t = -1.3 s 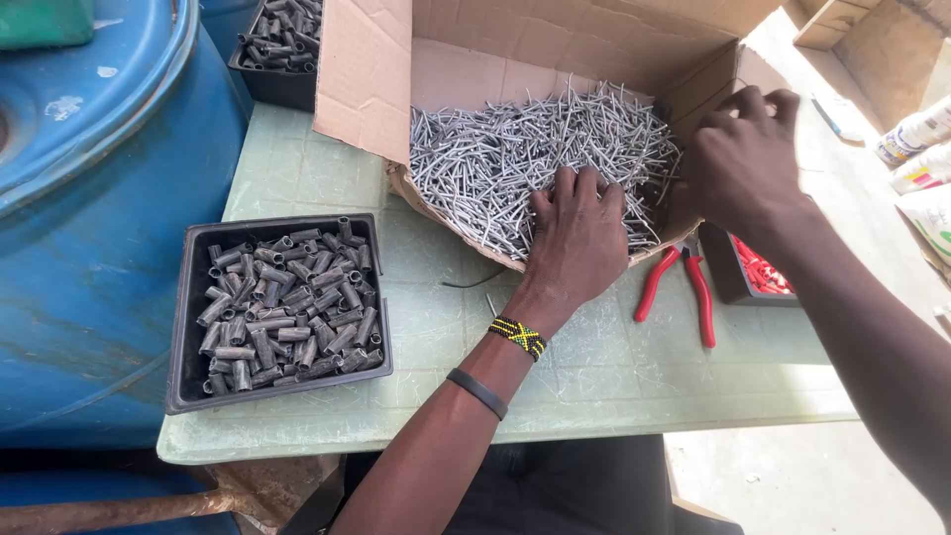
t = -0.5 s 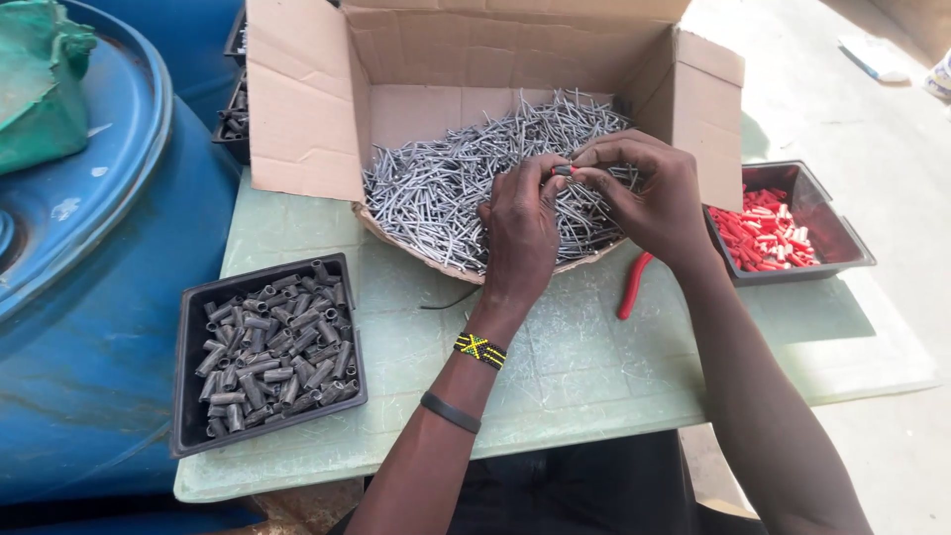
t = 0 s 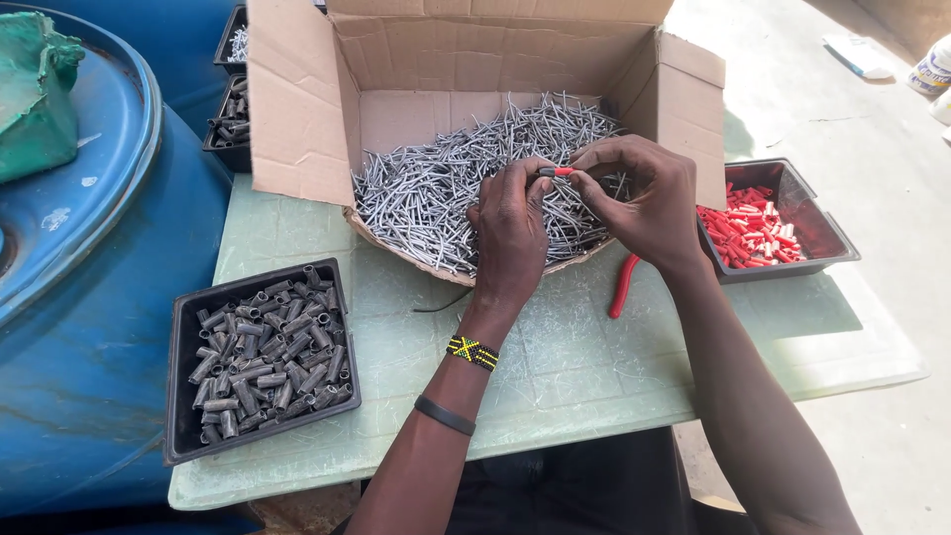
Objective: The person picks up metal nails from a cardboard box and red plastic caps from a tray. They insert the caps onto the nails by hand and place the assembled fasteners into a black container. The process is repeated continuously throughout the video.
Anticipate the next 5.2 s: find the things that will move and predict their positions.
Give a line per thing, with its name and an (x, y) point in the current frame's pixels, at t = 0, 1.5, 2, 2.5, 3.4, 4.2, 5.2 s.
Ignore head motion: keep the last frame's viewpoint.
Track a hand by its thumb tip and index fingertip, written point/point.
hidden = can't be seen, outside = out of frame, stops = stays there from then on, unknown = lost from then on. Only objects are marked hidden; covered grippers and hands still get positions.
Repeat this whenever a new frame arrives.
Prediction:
short black tube: (547, 171) (553, 196) (407, 268) (290, 325) hidden hidden hidden
left hand: (541, 177)/(549, 169) (564, 189)/(561, 187) (566, 214)/(570, 198) (564, 205)/(561, 204) (536, 211)/(559, 193) (549, 203)/(559, 168) (549, 198)/(562, 153)
right hand: (571, 174)/(576, 166) (561, 194)/(559, 179) (393, 279)/(381, 277) (338, 319)/(310, 326) (605, 185)/(562, 145) (564, 193)/(557, 153) (590, 178)/(603, 133)

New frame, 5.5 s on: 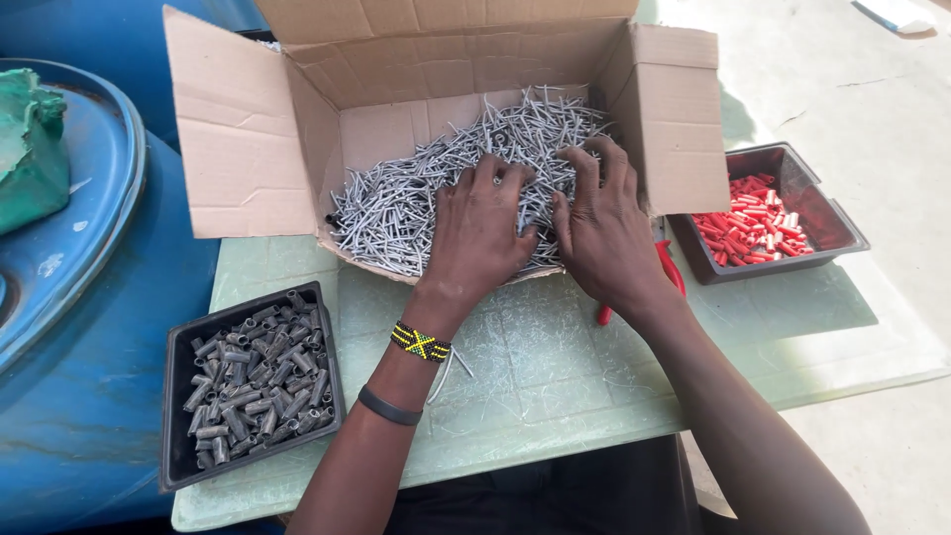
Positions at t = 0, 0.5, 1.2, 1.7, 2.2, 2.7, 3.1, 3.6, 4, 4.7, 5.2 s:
handful of metal nails: hidden (514, 180) (435, 104) (449, 144) hidden hidden hidden hidden hidden hidden hidden
red plastic sleeve: hidden hidden (499, 194) (499, 194) (499, 194) (499, 194) (499, 194) (499, 194) (504, 188) (513, 177) (517, 172)
silver metal nail: hidden hidden hidden hidden hidden hidden (508, 189) (498, 164) hidden hidden hidden
metal nail with red sleeve: hidden hidden (454, 135) (448, 155) stops
left hand: (526, 230)/(529, 177) (516, 200)/(521, 166) (445, 114)/(433, 94) (411, 135)/(386, 96) (419, 208)/(427, 188) (435, 220)/(431, 193) (433, 216)/(439, 191) (444, 225)/(452, 183) (452, 231)/(460, 192) (476, 216)/(492, 197) (534, 225)/(511, 212)
right hand: (558, 197)/(560, 153) (559, 187)/(575, 146) (561, 178)/(579, 146) (557, 200)/(571, 169) (534, 193)/(532, 181) (514, 172)/(512, 166) (499, 173)/(514, 182) (515, 143)/(518, 153) (502, 200)/(496, 189) (522, 163)/(530, 166) (523, 151)/(535, 165)

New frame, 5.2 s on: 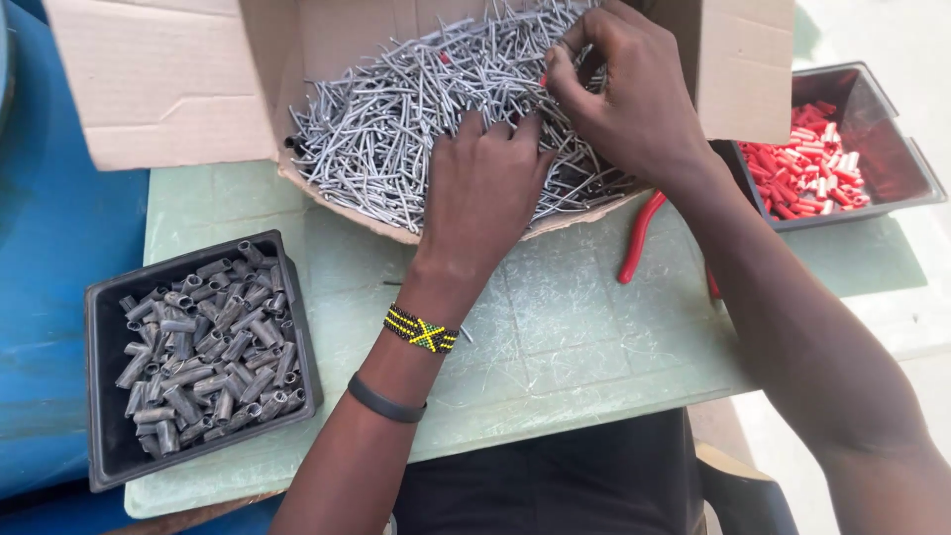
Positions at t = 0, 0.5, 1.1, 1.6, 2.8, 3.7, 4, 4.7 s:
red plastic sleeve: (544, 82) (915, 16) hidden hidden hidden hidden hidden hidden
short black tube: hidden hidden (505, 114) (507, 117) (520, 116) (519, 136) (523, 142) (529, 116)
red plastic sleeve: hidden hidden hidden hidden hidden (517, 113) (519, 114) (522, 217)
left hand: (557, 155)/(528, 138) (552, 154)/(516, 151) (494, 113)/(498, 113) (495, 114)/(505, 110) (504, 111)/(517, 124) (493, 116)/(519, 124) (497, 114)/(525, 120) (507, 118)/(523, 114)
right hand: (555, 51)/(568, 73) (943, 20)/(931, 29) (545, 92)/(517, 68) (504, 130)/(519, 100) (523, 131)/(520, 87) (528, 131)/(520, 84) (528, 132)/(520, 88) (529, 133)/(530, 85)

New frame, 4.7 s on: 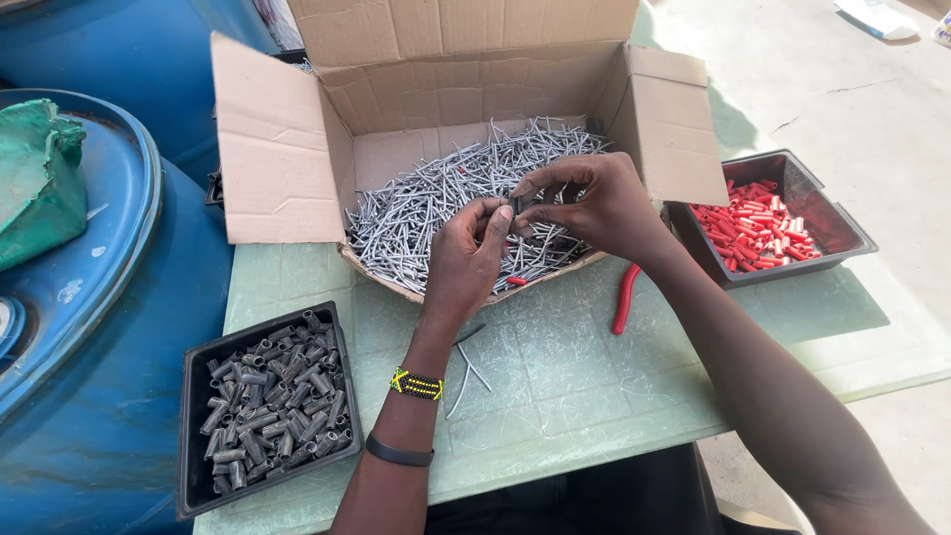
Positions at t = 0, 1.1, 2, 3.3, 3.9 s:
red plastic sleeve: (517, 281) (522, 277) hidden hidden (548, 223)
left hand: (501, 211)/(514, 207) (512, 275)/(524, 277) (529, 248)/(543, 243) (533, 239)/(543, 220) (535, 235)/(549, 222)
right hand: (517, 220)/(514, 188) (519, 223)/(529, 203) (517, 189)/(519, 178) (496, 237)/(472, 234) (563, 230)/(552, 216)

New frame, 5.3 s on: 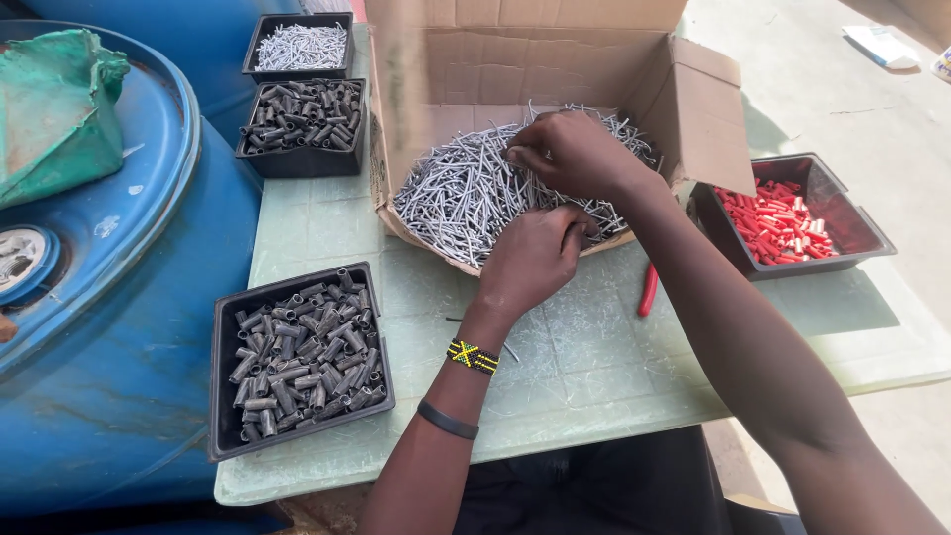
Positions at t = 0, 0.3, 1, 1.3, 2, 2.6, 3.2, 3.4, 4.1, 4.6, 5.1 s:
metal nail with red sleeve: hidden hidden (562, 135) (528, 173) (559, 184) (570, 200) (593, 193) (598, 193) (576, 196) (583, 192) (575, 180)
left hand: (579, 230)/(591, 226) (575, 231)/(588, 236) (551, 198)/(565, 191) (513, 165)/(523, 162) (541, 178)/(544, 189) (556, 189)/(556, 203) (563, 192)/(562, 213) (565, 192)/(562, 214) (568, 185)/(572, 227) (565, 181)/(561, 187) (540, 178)/(561, 208)
right hand: (515, 155)/(510, 158) (510, 145)/(497, 136) (557, 134)/(550, 128) (542, 176)/(532, 161) (577, 186)/(574, 176) (585, 202)/(582, 189) (594, 194)/(592, 188) (597, 200)/(593, 191) (581, 207)/(582, 199) (598, 194)/(589, 182) (614, 179)/(601, 170)

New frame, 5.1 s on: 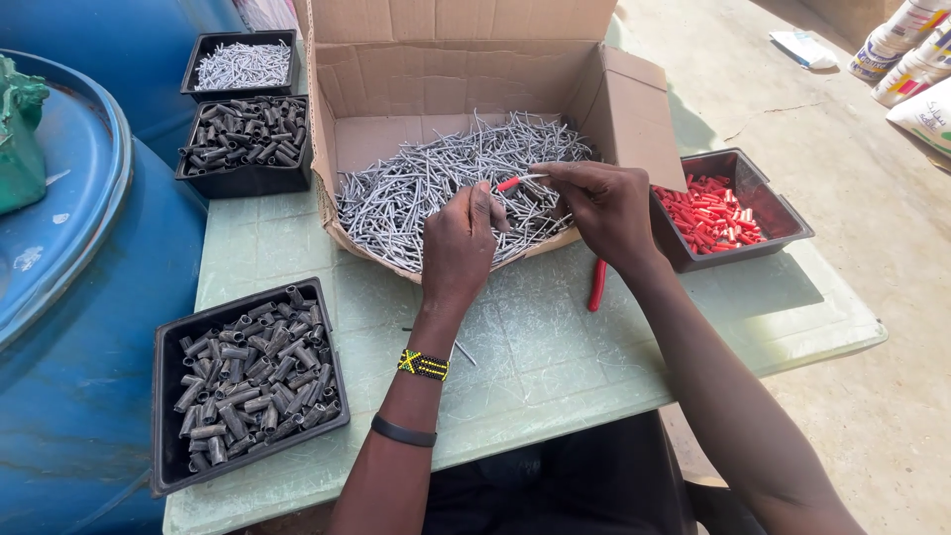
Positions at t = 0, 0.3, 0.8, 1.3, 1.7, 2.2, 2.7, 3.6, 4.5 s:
metal nail with red sleeve: (511, 183) (510, 190) (505, 194) (519, 192) (522, 195) (506, 204) (514, 202) (513, 204) (494, 207)
left hand: (477, 183)/(501, 210) (507, 191)/(509, 211) (515, 194)/(507, 195) (512, 192)/(514, 223) (514, 196)/(510, 217) (517, 202)/(507, 210) (514, 198)/(510, 227) (498, 188)/(502, 229) (505, 192)/(500, 191)
right hand: (549, 180)/(535, 171) (546, 185)/(532, 176) (544, 187)/(531, 179) (545, 190)/(533, 183) (545, 192)/(533, 187) (548, 193)/(530, 191) (531, 202)/(519, 190) (529, 198)/(520, 195) (531, 191)/(522, 187)

